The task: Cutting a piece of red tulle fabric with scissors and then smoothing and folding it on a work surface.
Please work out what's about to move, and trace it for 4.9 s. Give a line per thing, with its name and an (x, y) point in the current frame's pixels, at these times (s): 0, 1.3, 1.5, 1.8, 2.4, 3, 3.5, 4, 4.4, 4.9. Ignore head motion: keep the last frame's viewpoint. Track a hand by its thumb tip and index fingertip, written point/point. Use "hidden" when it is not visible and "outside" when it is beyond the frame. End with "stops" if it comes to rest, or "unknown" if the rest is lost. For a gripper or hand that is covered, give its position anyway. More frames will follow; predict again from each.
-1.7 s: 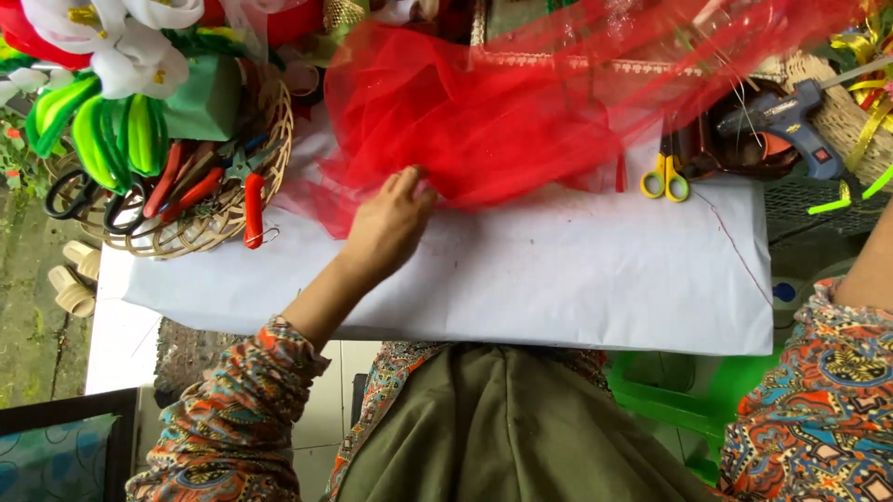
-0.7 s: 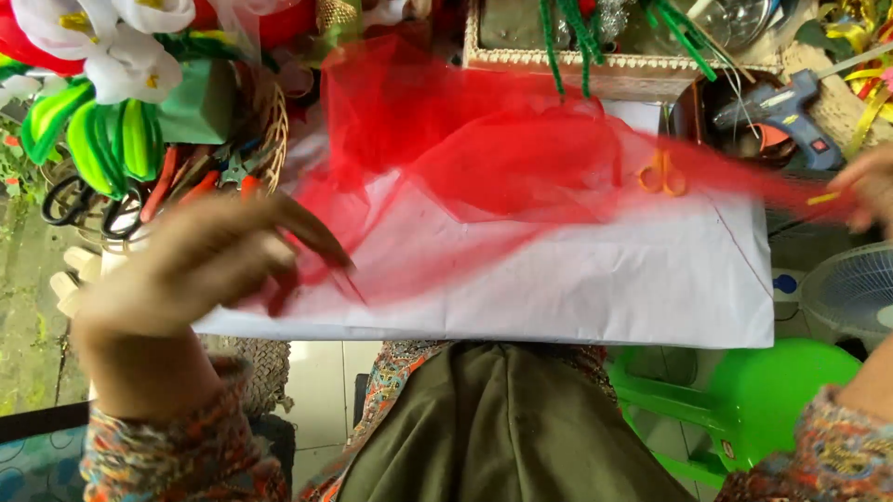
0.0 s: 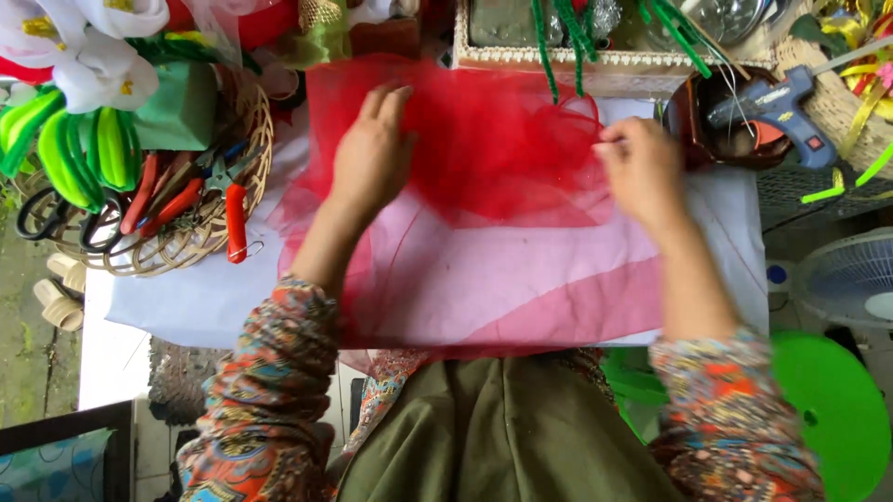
red tulle fabric: (488, 174) (475, 141) (474, 155) (473, 181) (469, 195) stops
wicker basket of tools: (167, 188) (167, 188) (167, 188) (167, 188) (158, 194) (143, 187) (140, 188) (142, 185) (144, 189) (153, 185)
left hand: (411, 144)/(403, 89) (356, 221)/(351, 185) (381, 277)/(352, 236) (273, 293)/(286, 252) (146, 273)/(133, 258) (101, 266)/(111, 250) (108, 264)/(106, 236) (114, 264)/(108, 234) (111, 275)/(98, 257) (337, 227)/(348, 205)
right hand: (600, 150)/(607, 136) (653, 242)/(668, 229) (646, 253)/(656, 248) (711, 258)/(722, 253) (655, 269)/(668, 247) (653, 272)/(667, 248) (650, 272)/(666, 247) (651, 273)/(664, 248) (670, 271)/(679, 248) (621, 162)/(624, 150)

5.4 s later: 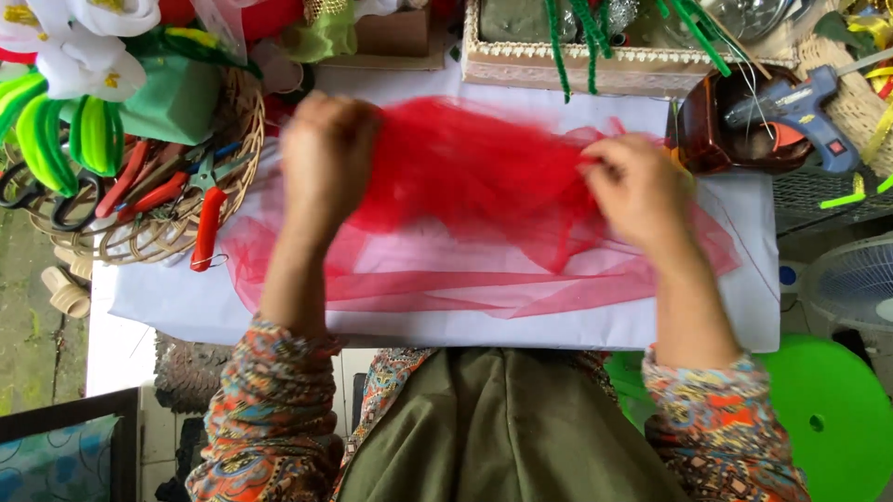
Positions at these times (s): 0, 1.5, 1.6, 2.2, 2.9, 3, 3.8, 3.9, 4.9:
red tulle fabric: (481, 188) (494, 140) (495, 140) (488, 157) (485, 163) (486, 167) (488, 174) (490, 174) (490, 166)
left hand: (374, 122)/(375, 122) (407, 145)/(406, 105) (406, 155)/(407, 107) (399, 283)/(399, 229) (391, 304)/(391, 306) (389, 310)/(388, 314) (384, 289)/(385, 280) (381, 287)/(381, 282) (375, 238)/(374, 239)
right hand: (591, 166)/(586, 154) (689, 225)/(673, 206) (702, 227)/(693, 212) (695, 263)/(710, 258) (710, 271)/(705, 272) (735, 265)/(722, 272) (702, 295)/(702, 290) (723, 288)/(717, 287) (660, 304)/(664, 276)

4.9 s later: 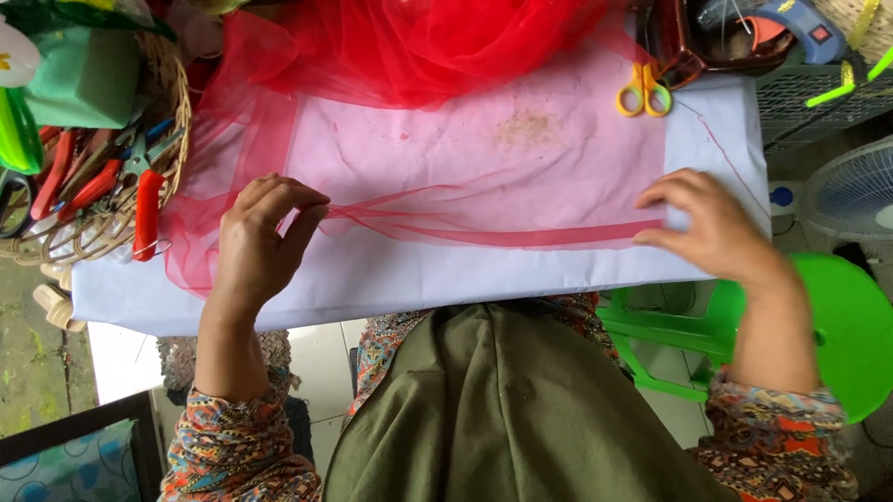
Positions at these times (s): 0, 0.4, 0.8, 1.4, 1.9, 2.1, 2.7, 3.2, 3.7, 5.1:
red tulle fabric: (440, 109) (439, 105) (437, 85) (440, 83) (433, 85) (429, 84) (441, 57) (470, 39) (444, 63) (429, 117)
left hand: (323, 203)/(322, 205) (315, 189)/(313, 190) (306, 155)/(307, 157) (337, 178)/(331, 152) (330, 128)/(318, 112) (359, 176)/(348, 160) (306, 124)/(294, 120) (255, 69)/(259, 64) (261, 117)/(269, 109) (296, 249)/(276, 240)
right hand: (641, 237)/(643, 207) (655, 199)/(651, 199) (712, 130)/(702, 122) (711, 104)/(712, 77) (719, 71)/(719, 59) (715, 68)/(719, 57) (777, 48)/(780, 30) (805, 12)/outside (791, 37)/(781, 39) (653, 219)/(670, 217)

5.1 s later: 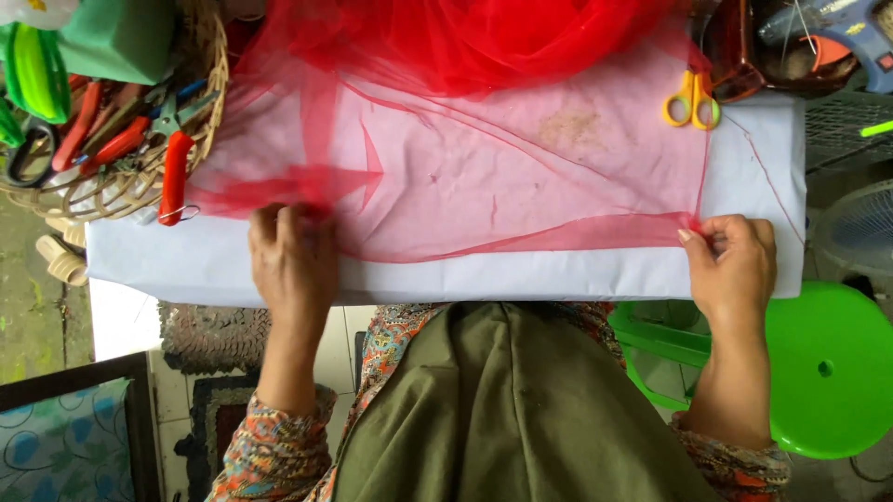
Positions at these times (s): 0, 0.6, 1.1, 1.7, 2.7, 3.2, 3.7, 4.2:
red tulle fabric: (474, 105) (483, 107) (483, 87) (488, 116) (497, 117) (490, 112) (492, 117) (492, 121)
left hand: (324, 227)/(305, 216) (301, 241)/(255, 212) (280, 146)/(256, 106) (307, 260)/(283, 215) (416, 270)/(408, 241) (496, 247)/(497, 196) (486, 247)/(486, 193) (495, 276)/(501, 218)
right hand: (688, 233)/(706, 232) (724, 230)/(746, 225) (793, 155)/(825, 136) (733, 230)/(761, 210) (749, 226)/(747, 225) (751, 233)/(766, 229) (740, 228)/(747, 228) (733, 230)/(741, 227)

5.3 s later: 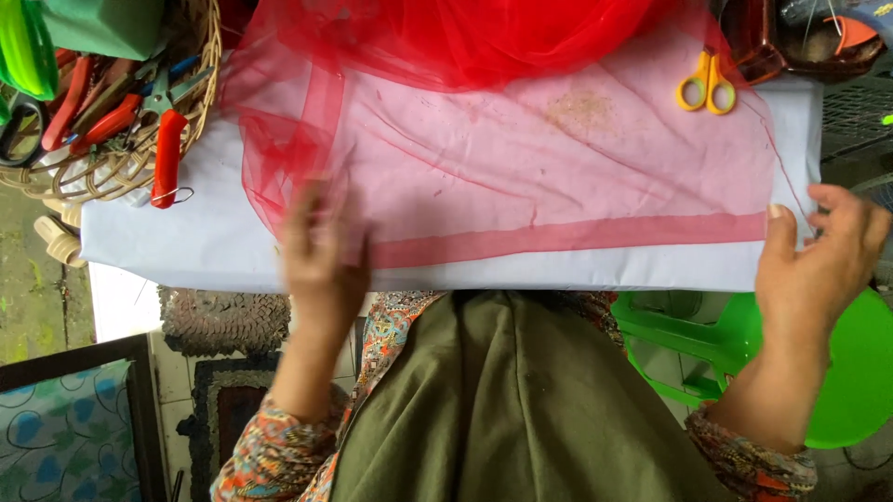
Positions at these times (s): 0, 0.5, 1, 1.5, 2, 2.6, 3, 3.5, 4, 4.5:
left hand: (367, 221)/(352, 193) (279, 190)/(268, 173) (276, 238)/(259, 230) (351, 167)/(332, 114) (323, 141)/(295, 108) (346, 236)/(347, 219) (348, 219)/(350, 214) (317, 212)/(325, 217) (352, 250)/(365, 245) (417, 286)/(396, 248)
right hand: (774, 210)/(805, 194) (562, 280)/(578, 201) (603, 253)/(627, 178) (524, 163)/(536, 102) (544, 146)/(560, 84) (601, 241)/(602, 222) (611, 213)/(610, 210) (620, 211)/(614, 210) (611, 244)/(603, 234) (623, 237)/(597, 228)

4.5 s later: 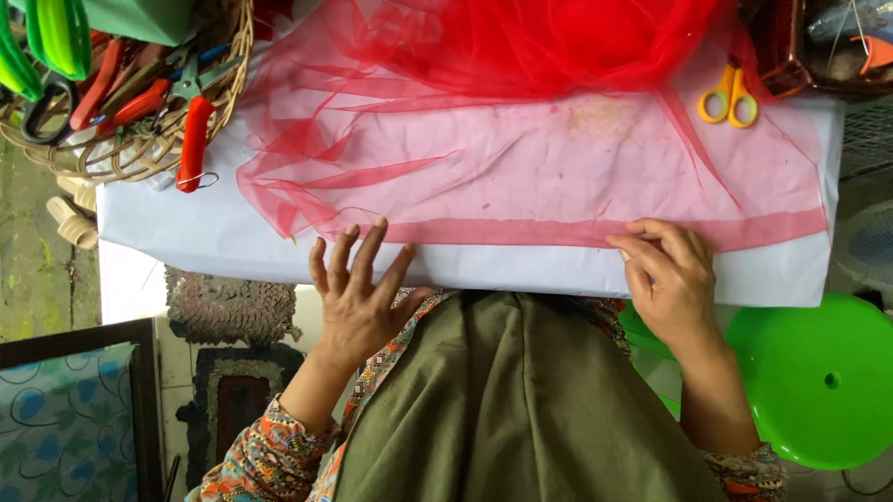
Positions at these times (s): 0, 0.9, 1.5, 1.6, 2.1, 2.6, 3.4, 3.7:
left hand: (432, 285)/(414, 247) (267, 212)/(261, 220) (314, 214)/(316, 200) (301, 218)/(299, 198) (308, 290)/(300, 290) (221, 209)/(269, 217) (225, 209)/(209, 180) (248, 230)/(227, 197)
right hand: (639, 247)/(614, 236) (449, 257)/(438, 240) (364, 254)/(344, 211) (369, 250)/(352, 199) (377, 255)/(359, 206) (380, 287)/(351, 272) (562, 182)/(574, 127) (579, 231)/(590, 209)

